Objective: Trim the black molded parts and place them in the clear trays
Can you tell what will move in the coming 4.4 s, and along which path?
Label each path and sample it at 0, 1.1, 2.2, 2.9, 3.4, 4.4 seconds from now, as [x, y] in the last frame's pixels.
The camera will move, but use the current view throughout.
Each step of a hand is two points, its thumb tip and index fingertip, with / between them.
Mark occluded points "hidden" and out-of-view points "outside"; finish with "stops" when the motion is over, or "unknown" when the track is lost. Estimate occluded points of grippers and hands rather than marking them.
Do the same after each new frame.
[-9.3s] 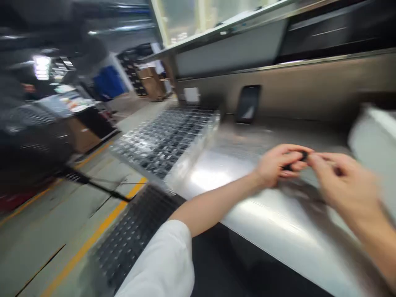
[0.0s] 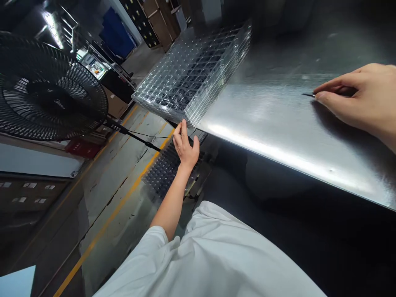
slim metal trimming knife: [334, 93] [325, 101] [356, 110] stops
left hand: [195, 136]/[184, 121] [314, 66]/[331, 33] [327, 54]/[343, 48] [328, 56]/[346, 54] [332, 55]/[346, 54] outside/[366, 62]
right hand: [308, 90]/[317, 89] [352, 76]/[347, 56] outside unknown

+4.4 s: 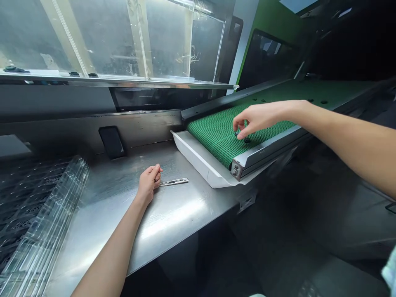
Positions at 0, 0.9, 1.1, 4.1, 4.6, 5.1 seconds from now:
slim metal trimming knife: [174, 182] [174, 182] [174, 182] hidden hidden [159, 188]
round black molded part: [247, 140] [236, 131] [243, 129] hidden hidden hidden

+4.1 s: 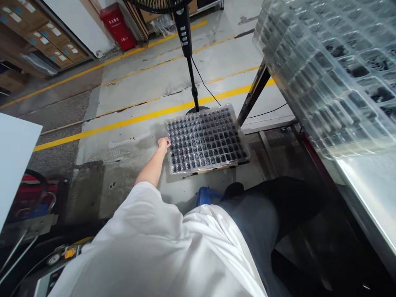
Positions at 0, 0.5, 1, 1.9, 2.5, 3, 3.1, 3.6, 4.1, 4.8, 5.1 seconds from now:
left hand: [168, 134]/[169, 137] [169, 132]/[169, 135] [193, 147]/[194, 146] outside unknown

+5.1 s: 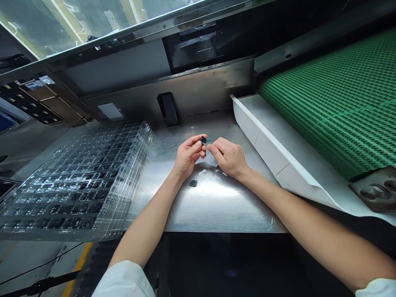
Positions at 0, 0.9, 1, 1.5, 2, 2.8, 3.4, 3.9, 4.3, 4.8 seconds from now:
slim metal trimming knife: [222, 153] [222, 146] [221, 149] [200, 185] [223, 148] [223, 146] [219, 144] [217, 152] [221, 151] [221, 151]
small black molded part: [193, 183] [193, 183] [193, 183] [194, 184] [205, 153] [205, 147] [203, 144] [201, 143] stops
left hand: [204, 142]/[205, 137] [206, 143]/[205, 141] [196, 138]/[193, 137] [187, 136]/[186, 138] [207, 141]/[213, 148] [204, 143]/[213, 143] [205, 142]/[210, 140] [201, 139]/[204, 137] stops
right hand: [209, 144]/[214, 154] [208, 144]/[214, 151] [205, 150]/[209, 154] [195, 182]/[193, 182] [203, 149]/[208, 152] [203, 146]/[214, 150] [207, 144]/[212, 146] [206, 146]/[209, 153] stops

